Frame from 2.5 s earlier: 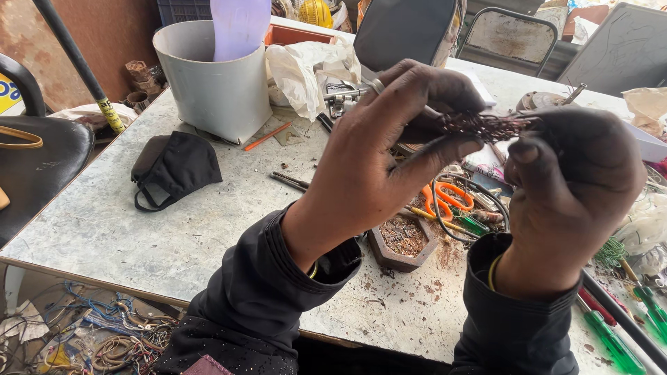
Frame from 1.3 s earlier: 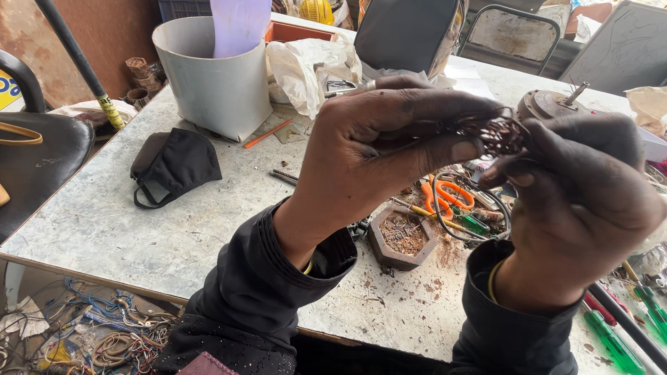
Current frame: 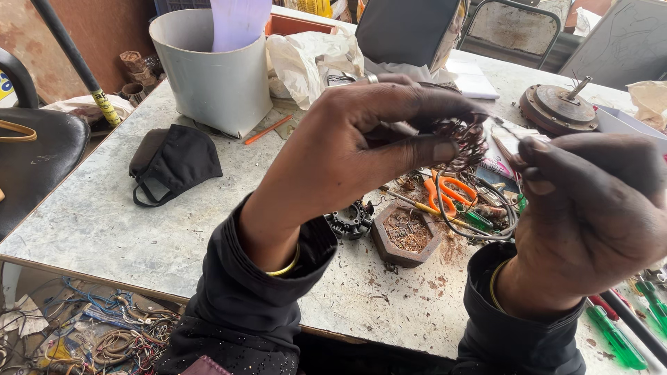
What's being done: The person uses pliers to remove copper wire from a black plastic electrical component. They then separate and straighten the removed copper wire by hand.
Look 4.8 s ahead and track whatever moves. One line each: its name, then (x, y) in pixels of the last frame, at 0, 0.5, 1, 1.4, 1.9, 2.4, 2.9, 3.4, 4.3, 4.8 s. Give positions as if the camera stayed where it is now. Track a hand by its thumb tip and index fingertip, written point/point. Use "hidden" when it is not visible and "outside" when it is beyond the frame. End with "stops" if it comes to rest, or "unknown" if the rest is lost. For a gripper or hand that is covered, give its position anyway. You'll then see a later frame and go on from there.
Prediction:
tangled copper wire bundle: (461, 142) (470, 148) (485, 104) (525, 127) (502, 179) (523, 156) (528, 126) (489, 149) (357, 16) outside
round black plastic stator: (350, 217) (350, 217) (350, 217) (350, 217) (350, 217) (350, 217) (350, 217) (350, 217) (340, 245) (349, 221)
left hand: (445, 153)/(463, 110) (455, 164)/(475, 122) (448, 116)/(459, 70) (471, 133)/(478, 102) (475, 215)/(504, 145) (480, 161)/(496, 114) (484, 140)/(481, 89) (476, 179)/(513, 111) (369, 57)/outside (33, 1)/outside
right hand: (532, 157)/(538, 155) (583, 154)/(583, 152) (513, 164)/(530, 146) (533, 173)/(548, 150) (538, 185)/(550, 160) (585, 166)/(591, 139) (537, 168)/(580, 117) (513, 156)/(547, 128) (407, 172)/(421, 132) (467, 108)/(454, 100)

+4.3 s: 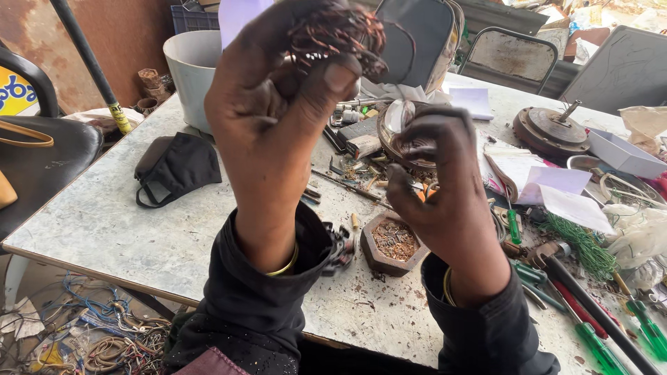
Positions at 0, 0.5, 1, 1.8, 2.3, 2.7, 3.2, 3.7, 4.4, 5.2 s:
tangled copper wire bundle: (336, 37) (109, 8) (243, 31) (438, 117) (431, 110) (404, 109) (417, 110) (436, 95) (440, 134) (460, 80)
round black plastic stator: (336, 248) (345, 223) stops
left hand: (346, 71)/(319, 20) (78, 25)/outside (253, 62)/(213, 8) (431, 142)/(423, 98) (423, 132)/(410, 92) (409, 135)/(397, 75) (416, 132)/(418, 76) (406, 117)/(400, 85) (422, 136)/(429, 106) (448, 127)/(445, 54)
right hand: (393, 176)/(403, 139) (457, 121)/(444, 113) (470, 137)/(474, 92) (465, 136)/(492, 106) (457, 105)/(461, 83) (453, 137)/(458, 98) (449, 130)/(462, 83) (431, 152)/(512, 89) (444, 167)/(474, 100) (487, 98)/(498, 66)

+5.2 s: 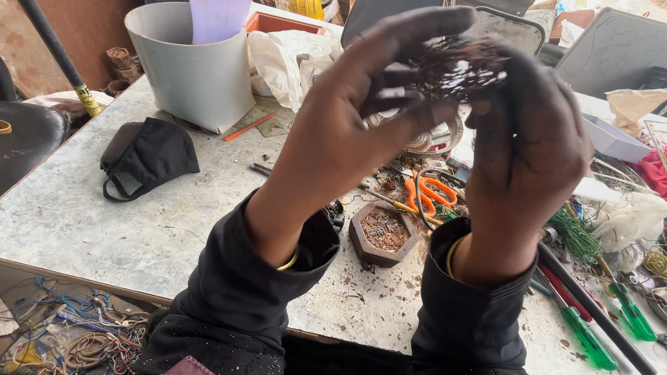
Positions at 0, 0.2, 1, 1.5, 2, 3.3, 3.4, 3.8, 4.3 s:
tangled copper wire bundle: (459, 70) (416, 99) (472, 57) (447, 78) (446, 124) (440, 46) (438, 55) (430, 72) (434, 73)
left hand: (446, 121)/(444, 40) (428, 128)/(439, 68) (411, 76)/(424, 31) (423, 104)/(434, 48) (432, 143)/(433, 96) (430, 92)/(402, 38) (440, 108)/(407, 40) (415, 107)/(407, 23) (412, 96)/(405, 59)
right hand: (486, 90)/(498, 55) (449, 113)/(461, 84) (449, 104)/(465, 73) (454, 108)/(478, 68) (544, 96)/(525, 94) (423, 107)/(483, 52) (433, 108)/(481, 52) (449, 118)/(436, 68) (429, 119)/(418, 102)

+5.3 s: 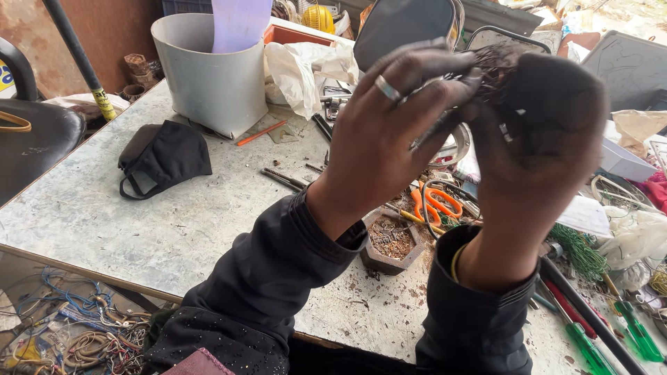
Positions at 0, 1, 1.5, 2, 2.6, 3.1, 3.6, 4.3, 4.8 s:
tangled copper wire bundle: (490, 73) (469, 83) (472, 94) (460, 77) (435, 68) (431, 90) (438, 73) (446, 138) (425, 137)
round black plastic stator: (341, 220) (341, 220) (341, 220) (341, 220) (341, 220) hidden hidden (342, 266) (334, 277)
left hand: (467, 111)/(474, 80) (458, 114)/(447, 66) (445, 117)/(452, 78) (448, 114)/(438, 66) (435, 113)/(428, 67) (432, 132)/(413, 85) (426, 100)/(422, 75) (435, 158)/(441, 118) (436, 158)/(442, 126)
right hand: (471, 102)/(526, 68) (496, 114)/(505, 84) (501, 114)/(508, 78) (476, 96)/(471, 91) (462, 110)/(495, 70) (458, 124)/(476, 89) (463, 120)/(487, 89) (559, 123)/(551, 114) (531, 91)/(517, 105)

